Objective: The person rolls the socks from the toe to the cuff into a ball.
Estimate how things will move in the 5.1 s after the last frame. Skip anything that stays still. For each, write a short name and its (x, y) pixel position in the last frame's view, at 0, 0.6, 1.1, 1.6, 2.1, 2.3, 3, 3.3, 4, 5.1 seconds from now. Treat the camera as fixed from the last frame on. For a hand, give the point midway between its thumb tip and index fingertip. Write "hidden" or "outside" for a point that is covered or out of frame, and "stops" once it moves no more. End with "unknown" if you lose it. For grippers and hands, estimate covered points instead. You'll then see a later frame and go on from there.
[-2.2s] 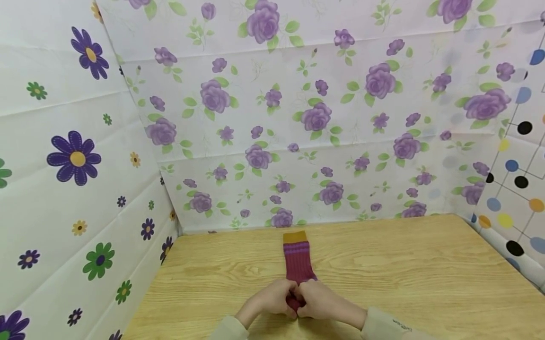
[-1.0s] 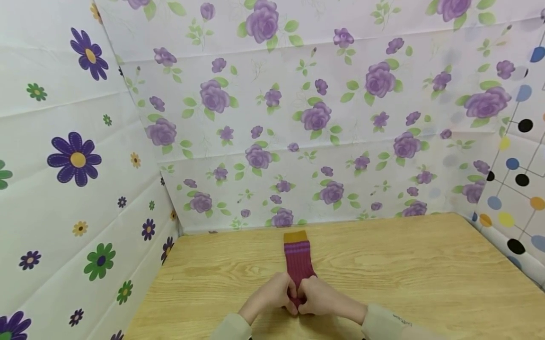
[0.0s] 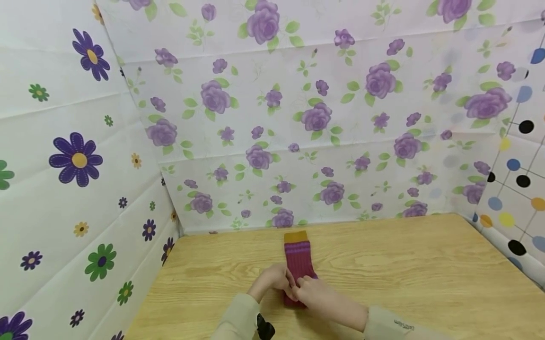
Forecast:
left hand: (290, 289) (293, 288) (294, 289) (295, 289) (298, 282) (297, 281) (294, 274) (293, 273) (292, 273) (297, 277)
right hand: (294, 294) (302, 291) (302, 289) (304, 287) (304, 282) (303, 278) (302, 284) (304, 282) (307, 281) (309, 276)

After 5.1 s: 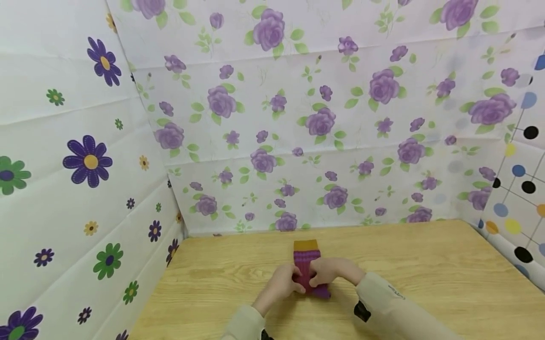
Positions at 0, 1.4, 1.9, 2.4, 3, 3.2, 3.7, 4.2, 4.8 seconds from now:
magenta socks with mustard cuffs: (307, 270) (305, 264) (310, 264) (312, 264) (320, 274) stops
left hand: (300, 280) (298, 272) (300, 270) (302, 268) (307, 274) (309, 273) (313, 280) stops
right hand: (312, 279) (309, 276) (311, 277) (314, 278) (322, 281) (323, 281) (321, 279) stops

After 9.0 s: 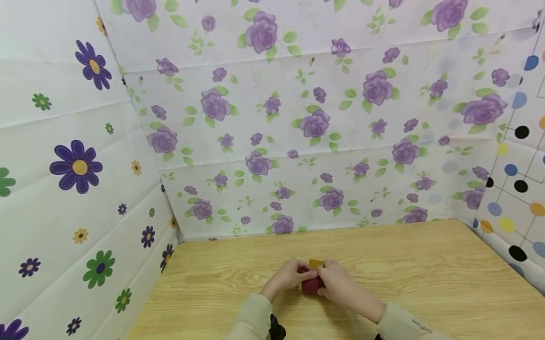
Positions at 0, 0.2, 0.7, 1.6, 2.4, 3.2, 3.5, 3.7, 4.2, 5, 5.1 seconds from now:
magenta socks with mustard cuffs: (314, 280) (316, 279) (317, 277) (320, 278) (319, 277) (324, 276) (326, 274) (327, 273) (324, 271) stops
left hand: (312, 272) (312, 272) (311, 277) (315, 278) (315, 277) (316, 271) (318, 274) (317, 275) (317, 268) (317, 262) (318, 263)
right hand: (314, 282) (315, 282) (317, 279) (318, 272) (319, 281) (319, 273) (319, 271) (319, 270) (318, 262) (321, 263) (322, 264)

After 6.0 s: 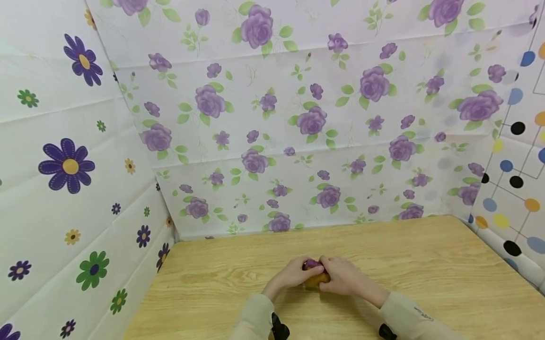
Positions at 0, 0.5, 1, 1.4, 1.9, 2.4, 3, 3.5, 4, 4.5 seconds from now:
magenta socks with mustard cuffs: (316, 273) (319, 274) (318, 264) (318, 260) (312, 254) (312, 256) (314, 258) (315, 256) (313, 255) (311, 254)
left hand: (315, 266) (317, 266) (312, 259) (311, 252) (308, 245) stops
right hand: (315, 273) (315, 271) (313, 263) (311, 257) (315, 244) (315, 247) stops

